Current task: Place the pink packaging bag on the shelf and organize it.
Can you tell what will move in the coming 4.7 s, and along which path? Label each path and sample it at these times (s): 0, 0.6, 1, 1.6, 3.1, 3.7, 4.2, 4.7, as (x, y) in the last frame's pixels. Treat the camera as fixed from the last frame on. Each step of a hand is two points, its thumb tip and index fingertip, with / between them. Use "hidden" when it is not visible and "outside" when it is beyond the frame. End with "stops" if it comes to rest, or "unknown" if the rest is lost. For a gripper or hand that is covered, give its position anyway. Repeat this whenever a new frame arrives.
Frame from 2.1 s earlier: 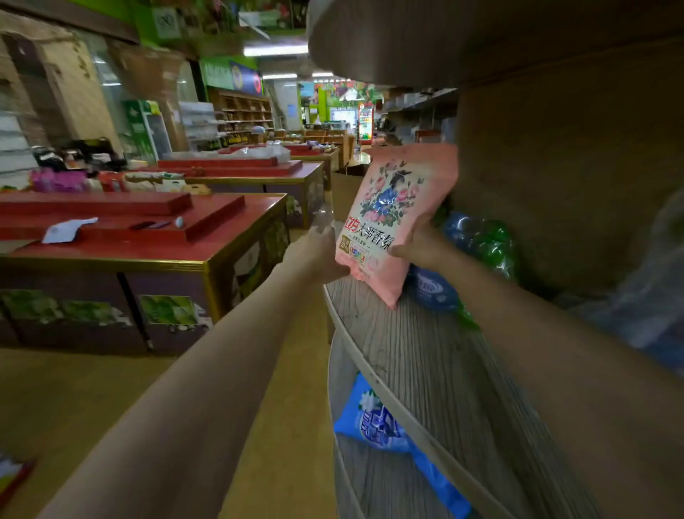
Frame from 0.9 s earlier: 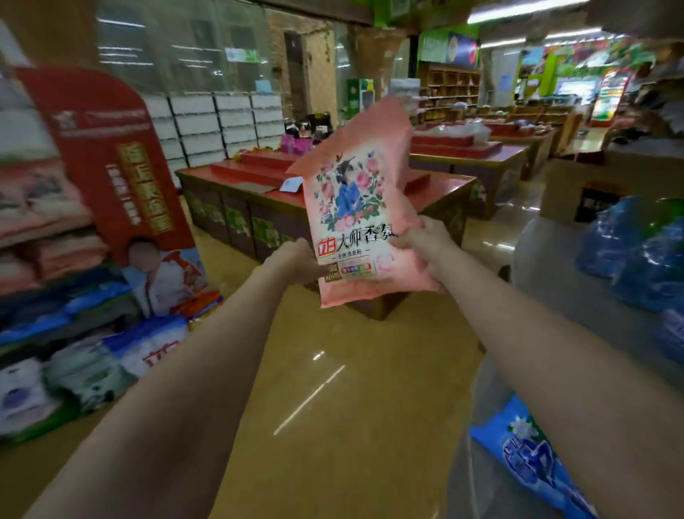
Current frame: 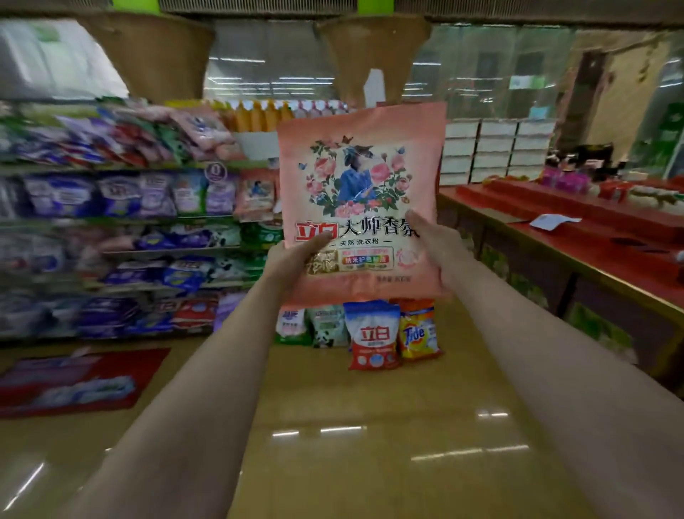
pink floral detergent bag: (363, 203) (339, 192) (331, 172) (287, 143) (294, 130) (337, 133) (345, 136) (346, 135)
left hand: (332, 240)/(323, 242) (311, 193)/(295, 211) (309, 169)/(295, 185) (262, 145)/(258, 159) (283, 147)/(277, 141) (325, 152)/(321, 144) (334, 153)/(331, 148) (334, 155)/(328, 152)
right hand: (402, 211)/(406, 229) (376, 182)/(381, 209) (365, 165)/(370, 184) (308, 141)/(314, 154) (300, 145)/(306, 142) (341, 147)/(346, 143) (350, 150)/(356, 147) (351, 151)/(362, 149)

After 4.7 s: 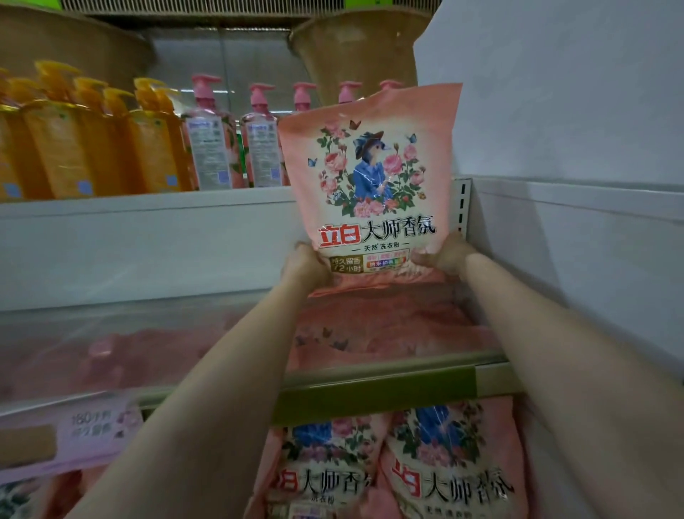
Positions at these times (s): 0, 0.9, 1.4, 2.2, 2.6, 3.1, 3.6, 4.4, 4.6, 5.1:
pink floral detergent bag: (374, 190) (348, 194) stops
pink floral detergent bag: outside outside outside outside outside outside outside outside (131, 95) (305, 182)
left hand: (335, 275)/(310, 258) (201, 307)/(191, 268) outside outside outside outside outside outside outside (246, 255)/(224, 250)
right hand: (407, 259)/(445, 242) (299, 296)/(312, 241) outside/(4, 271) outside outside outside outside (10, 258)/(124, 196) (195, 249)/(238, 195) (356, 282)/(375, 240)

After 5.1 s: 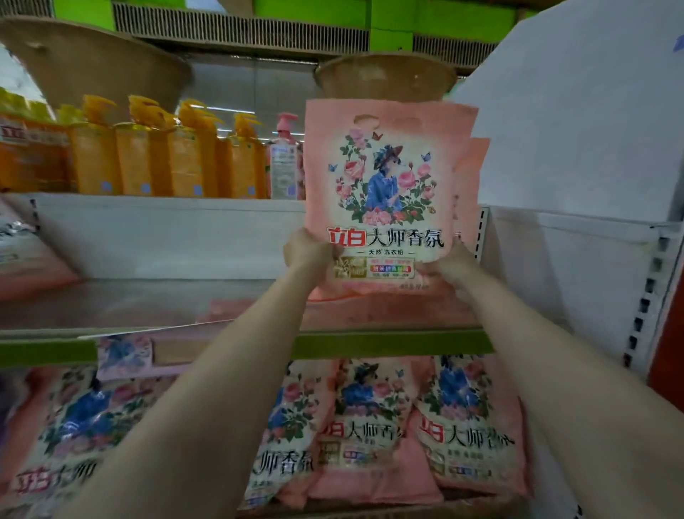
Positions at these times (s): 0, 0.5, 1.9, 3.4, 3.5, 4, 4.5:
pink floral detergent bag: (385, 199) (402, 210) (361, 205) stops
pink floral detergent bag: (27, 255) (27, 255) (27, 255) outside outside outside outside
left hand: (342, 244)/(322, 241) (358, 250)/(340, 246) outside outside outside outside outside
right hand: (413, 270)/(424, 243) (423, 274)/(436, 256) (83, 275)/(111, 231) outside/(26, 238) outside/(25, 237) outside outside

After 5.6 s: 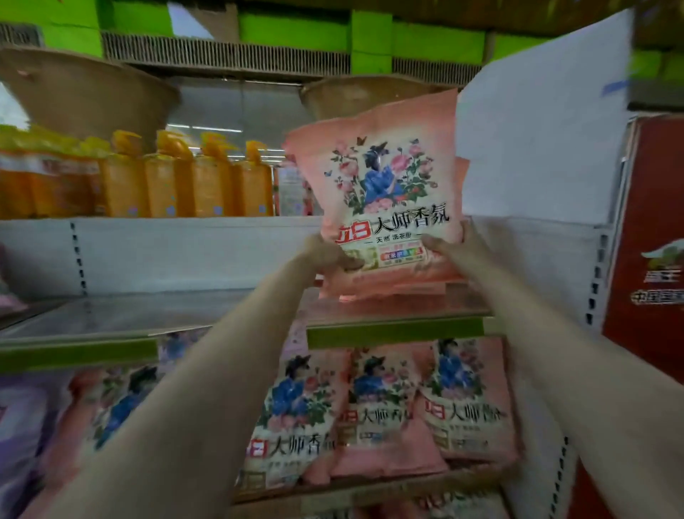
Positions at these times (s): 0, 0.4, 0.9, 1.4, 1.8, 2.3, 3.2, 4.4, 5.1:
pink floral detergent bag: (385, 198) (425, 216) (434, 232) (434, 232) (434, 231) (439, 229) stops
left hand: (362, 262)/(346, 251) (415, 267)/(386, 251) (426, 280)/(394, 266) (422, 283)/(399, 267) (423, 281)/(389, 258) (299, 254)/(265, 227) outside outside outside
right hand: (413, 233)/(438, 223) (463, 254)/(473, 238) (471, 270)/(472, 265) (476, 269)/(478, 265) (481, 263)/(502, 249) (346, 253)/(363, 225) outside outside outside

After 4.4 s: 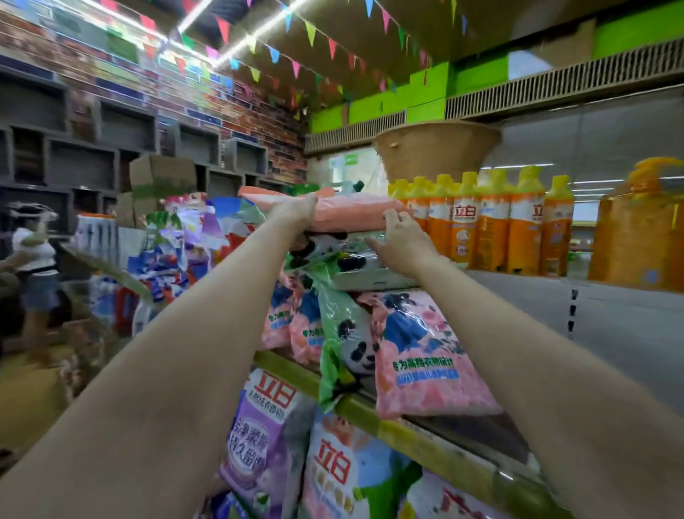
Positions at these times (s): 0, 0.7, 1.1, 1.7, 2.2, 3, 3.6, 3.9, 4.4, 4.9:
pink floral detergent bag: (331, 211) (337, 178) (420, 180) outside hidden hidden hidden hidden hidden hidden
left hand: (314, 196)/(294, 213) (329, 222)/(315, 215) (356, 236)/(348, 212) outside/(538, 264) outside unknown
right hand: (366, 237)/(386, 216) (372, 221)/(407, 222) (444, 246)/(458, 260) outside unknown

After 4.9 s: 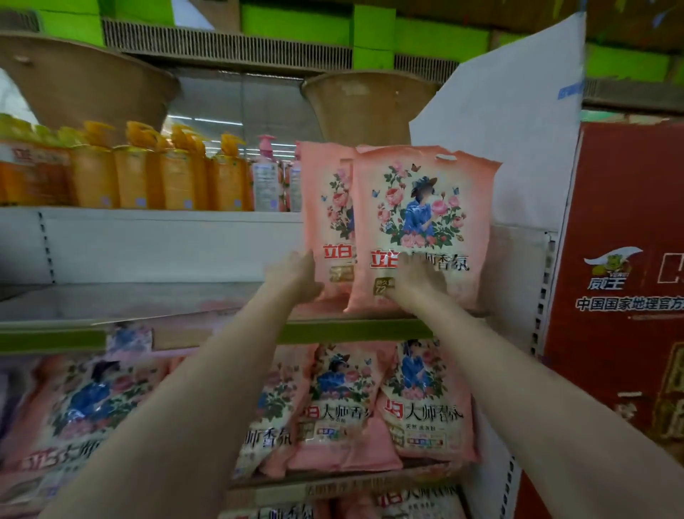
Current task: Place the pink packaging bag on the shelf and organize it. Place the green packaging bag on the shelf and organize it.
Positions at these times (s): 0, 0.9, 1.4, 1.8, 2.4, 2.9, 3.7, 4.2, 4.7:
green panda detergent bag: outside outside outside outside outside outside outside (186, 223) (227, 225)
left hand: (324, 284)/(310, 259) outside outside outside outside outside outside (147, 246)/(154, 234) (195, 249)/(194, 236)
right hand: (385, 290)/(401, 257) outside outside outside outside outside (40, 214)/(38, 212) (218, 250)/(238, 225) (263, 248)/(269, 235)

